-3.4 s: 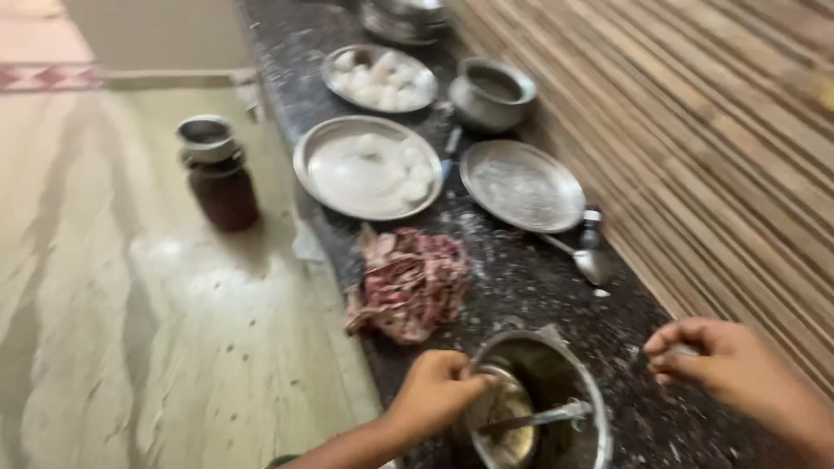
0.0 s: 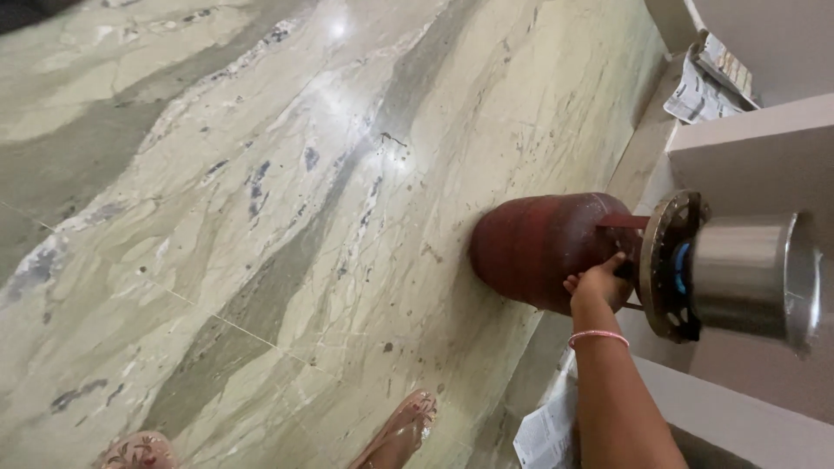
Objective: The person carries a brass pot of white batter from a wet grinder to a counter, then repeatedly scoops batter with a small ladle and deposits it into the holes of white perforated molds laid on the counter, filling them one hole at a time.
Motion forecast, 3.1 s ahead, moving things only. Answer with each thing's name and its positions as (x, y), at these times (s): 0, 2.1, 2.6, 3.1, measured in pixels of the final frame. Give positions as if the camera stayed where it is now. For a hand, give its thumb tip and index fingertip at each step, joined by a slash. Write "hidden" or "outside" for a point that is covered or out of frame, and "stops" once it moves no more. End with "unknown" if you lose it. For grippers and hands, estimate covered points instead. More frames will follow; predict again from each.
right hand: (622, 251)/(598, 272) outside unknown

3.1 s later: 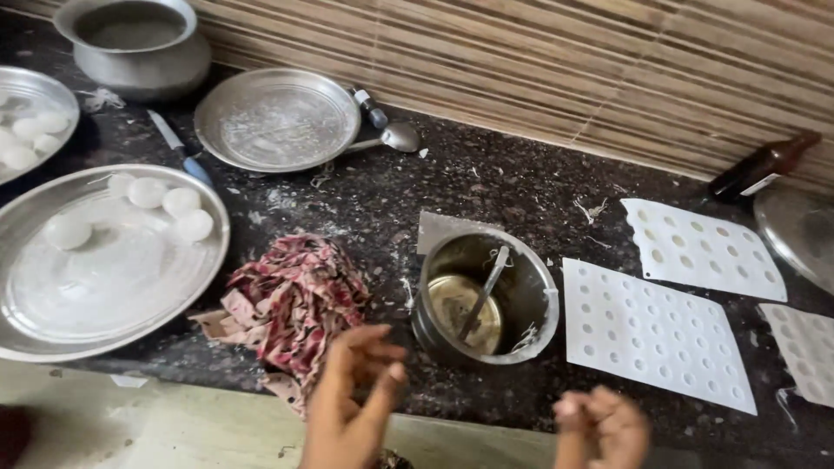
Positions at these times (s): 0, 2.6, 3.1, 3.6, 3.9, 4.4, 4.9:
steel pot with wax-coated rim: (485, 297) (485, 297) (485, 297) (485, 297) (485, 297) (470, 270) (501, 271)
small steel measuring spoon: (483, 296) (483, 296) (483, 296) (483, 296) (483, 296) (472, 285) (507, 280)

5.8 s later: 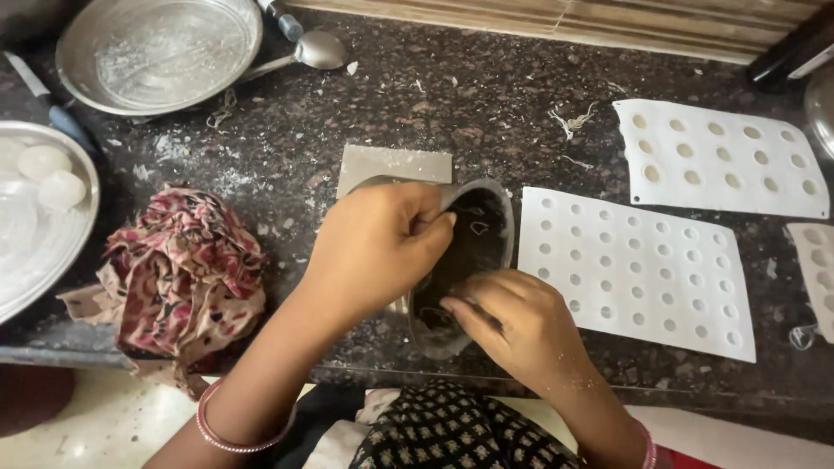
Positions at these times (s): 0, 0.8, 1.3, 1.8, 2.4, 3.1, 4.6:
steel pot with wax-coated rim: (453, 264) (469, 243) (479, 236) (465, 230) (444, 218) (431, 221) (420, 225)
small steel measuring spoon: (467, 302) (557, 222) (582, 221) (670, 249) (660, 257) (645, 259) (700, 256)
left hand: (447, 222)/(414, 236) (455, 202)/(430, 230) (453, 196)/(433, 228) (427, 201)/(414, 233) (394, 190)/(384, 226) (382, 192)/(372, 230) (379, 230)/(365, 222)
right hand: (450, 308)/(462, 301) (613, 187)/(615, 200) (631, 181)/(635, 196) (731, 210)/(726, 227) (695, 223)/(703, 240) (663, 227)/(681, 236) (733, 214)/(748, 230)

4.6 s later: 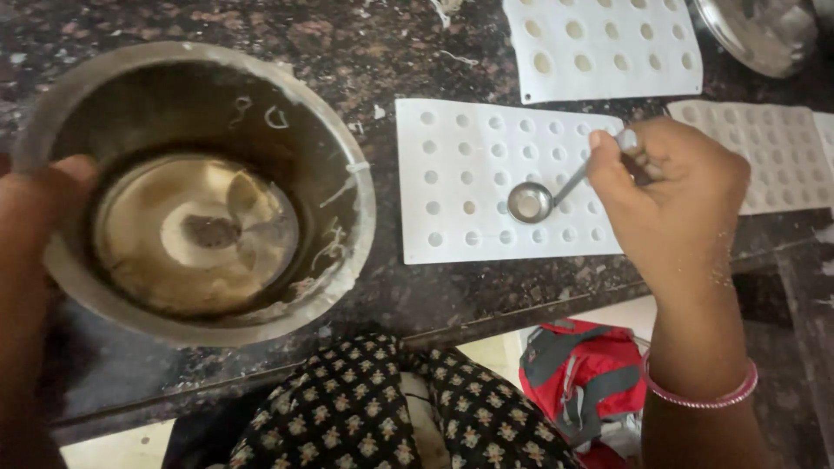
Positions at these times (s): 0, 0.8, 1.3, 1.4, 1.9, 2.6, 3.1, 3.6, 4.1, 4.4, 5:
steel pot with wax-coated rim: (198, 195) (196, 187) (207, 184) (207, 185) (216, 185) (214, 189) (279, 213) (262, 208) (263, 199) (267, 200) (258, 204)
small steel measuring spoon: (567, 186) (554, 187) (535, 187) (533, 188) (526, 195) (566, 175) (625, 185) (609, 194) (580, 195) (570, 200) (557, 206)
left hand: (108, 217)/(87, 205) (77, 174)/(110, 197) (86, 155)/(92, 200) (88, 155)/(93, 204) (85, 154)/(78, 210) (93, 153)/(87, 220) (180, 180)/(162, 238) (161, 173)/(134, 236) (167, 163)/(149, 231) (164, 172)/(144, 247) (156, 175)/(133, 255)
right hand: (599, 136)/(613, 155) (568, 147)/(591, 160) (544, 147)/(565, 155) (539, 146)/(559, 155) (520, 144)/(543, 153) (594, 114)/(603, 125) (669, 133)/(682, 170) (630, 137)/(660, 165) (577, 135)/(606, 147) (556, 132)/(593, 151) (525, 141)/(559, 149)

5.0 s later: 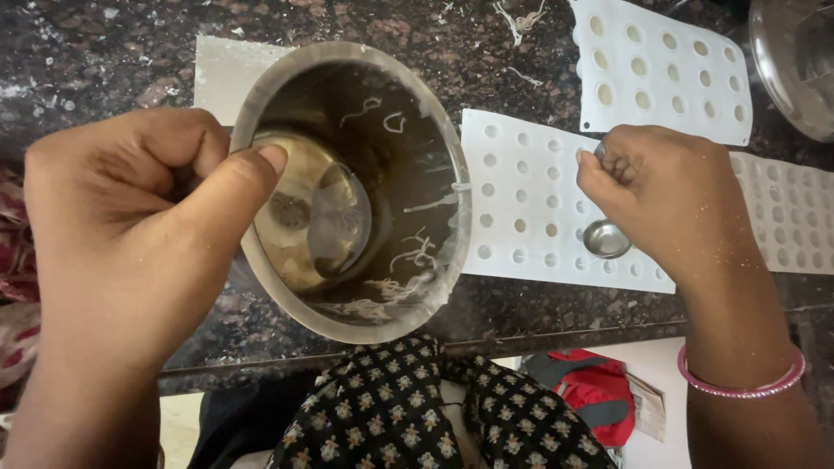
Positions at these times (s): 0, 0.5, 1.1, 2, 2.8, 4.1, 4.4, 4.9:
steel pot with wax-coated rim: (347, 193) (341, 195) (325, 205) (383, 249) (412, 276) (425, 250) (424, 242) (392, 228)
small steel measuring spoon: (606, 232) (598, 237) (592, 240) (586, 245) (441, 334) (614, 240) (680, 245) (673, 257)
left hand: (263, 153)/(234, 225) (265, 148)/(204, 235) (257, 168)/(213, 246) (315, 216)/(286, 245) (368, 237)/(314, 259) (405, 210)/(365, 225) (382, 191)/(356, 225) (317, 175)/(278, 230)
right hand: (584, 164)/(615, 177) (556, 158)/(584, 172) (532, 154)/(561, 162) (662, 349)/(658, 336) (418, 342)/(432, 326) (709, 238)/(701, 256) (778, 229)/(765, 253) (735, 249)/(733, 267)

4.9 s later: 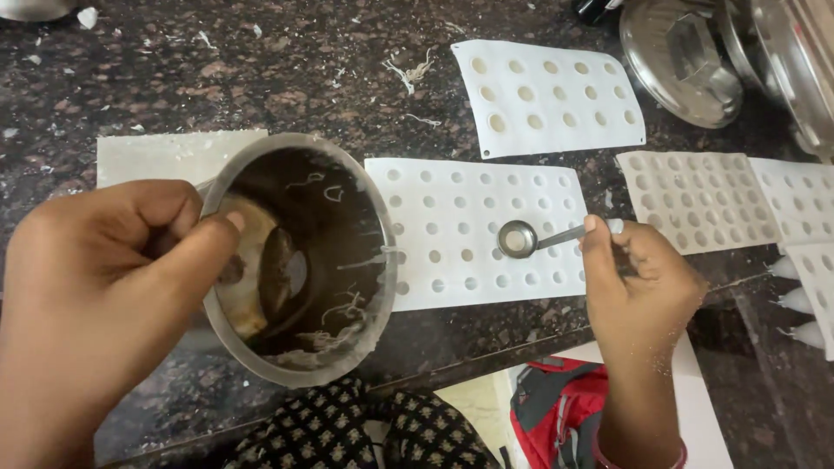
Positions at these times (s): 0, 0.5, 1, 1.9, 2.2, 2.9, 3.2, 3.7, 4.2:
small steel measuring spoon: (554, 238) (545, 239) (538, 241) (536, 242) (536, 245) (539, 250) (543, 248) (603, 234) (603, 240)
left hand: (216, 226)/(185, 280) (220, 225)/(192, 279) (225, 230)/(193, 285) (222, 235)/(196, 289) (225, 233)/(191, 294) (238, 235)/(200, 290) (232, 236)/(200, 291) (223, 243)/(185, 290) (204, 236)/(149, 295)
right hand: (595, 223)/(598, 237) (575, 236)/(591, 252) (564, 246)/(578, 255) (555, 266)/(567, 265) (554, 271)/(562, 269) (550, 285)/(565, 283) (566, 279)/(575, 278) (659, 231)/(652, 243) (657, 234)/(652, 241)

